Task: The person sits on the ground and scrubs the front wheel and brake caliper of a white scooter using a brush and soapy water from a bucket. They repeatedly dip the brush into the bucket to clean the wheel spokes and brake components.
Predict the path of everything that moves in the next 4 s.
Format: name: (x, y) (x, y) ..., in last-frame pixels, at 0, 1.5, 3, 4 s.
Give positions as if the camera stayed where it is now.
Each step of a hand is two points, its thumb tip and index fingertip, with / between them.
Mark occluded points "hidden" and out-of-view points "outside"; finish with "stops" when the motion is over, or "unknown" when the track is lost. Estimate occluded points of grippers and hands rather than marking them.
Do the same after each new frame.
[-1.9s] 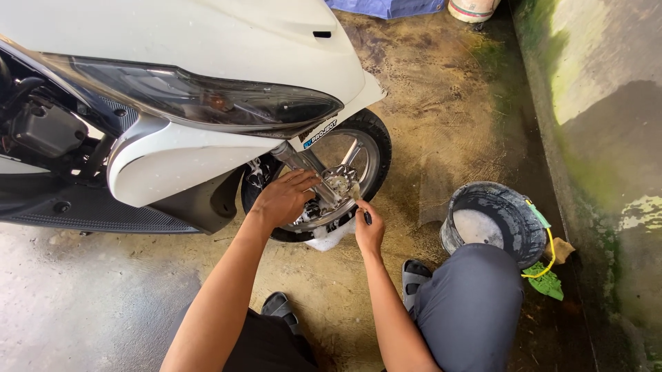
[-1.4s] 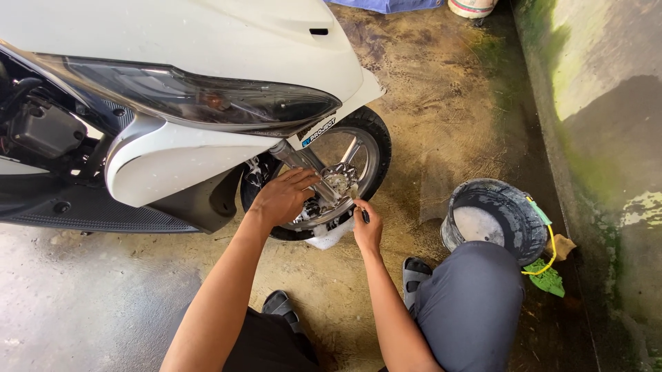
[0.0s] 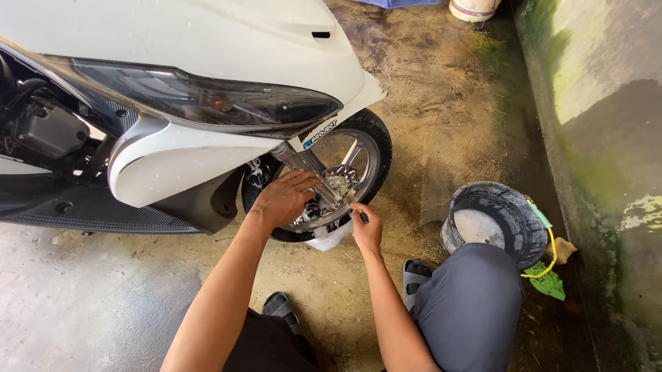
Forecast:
small black-handled paintbrush: (356, 207) (357, 201) (361, 198) (362, 194)
right hand: (354, 215)/(351, 207) (356, 207)/(353, 199) stops

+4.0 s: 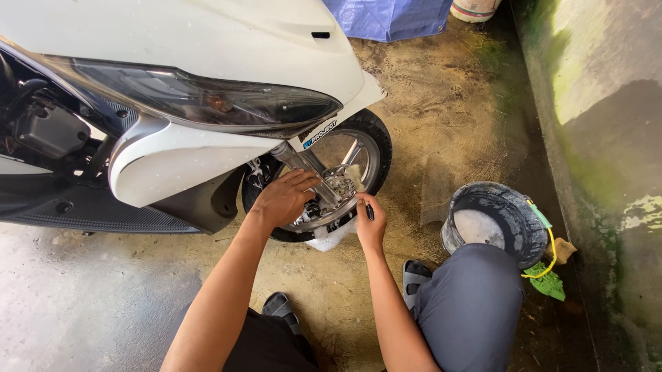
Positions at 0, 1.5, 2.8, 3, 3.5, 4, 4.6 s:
small black-handled paintbrush: (362, 193) (362, 202) (354, 197) (363, 202) (350, 202) (361, 202) (361, 193)

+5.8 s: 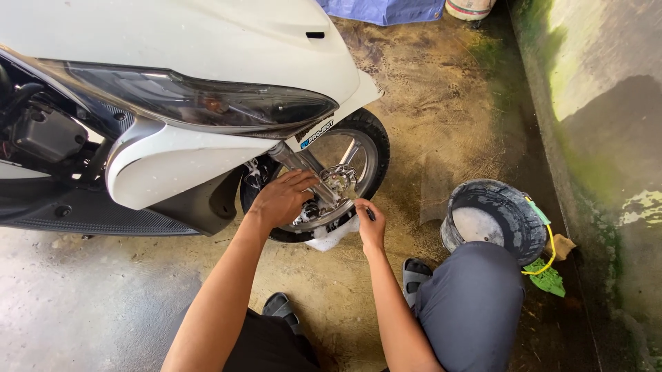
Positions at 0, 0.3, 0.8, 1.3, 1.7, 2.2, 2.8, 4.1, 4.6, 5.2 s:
right hand: (360, 204)/(357, 199) (350, 203)/(345, 199) (360, 207)/(357, 201) (357, 202)/(354, 199) (356, 209)/(353, 206) (357, 208)/(353, 203) (357, 209)/(352, 206) (350, 212)/(347, 207) stops

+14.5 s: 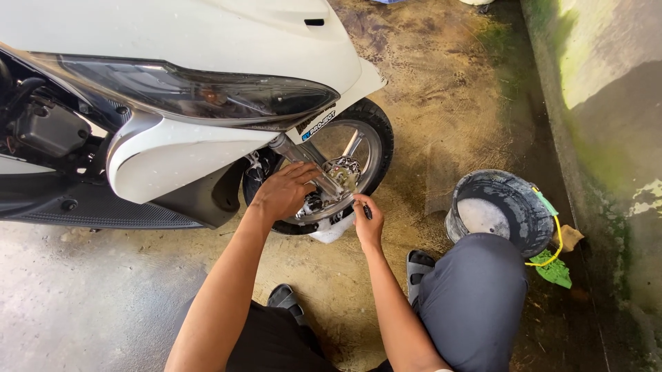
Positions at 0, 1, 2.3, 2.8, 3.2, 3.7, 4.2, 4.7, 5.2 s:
right hand: (358, 202)/(355, 195) (361, 199)/(358, 194) (355, 204)/(351, 201) (357, 206)/(354, 201) (359, 206)/(356, 201) (355, 209)/(352, 205) (349, 210)/(345, 207) (353, 205)/(349, 203) (356, 203)/(353, 201)

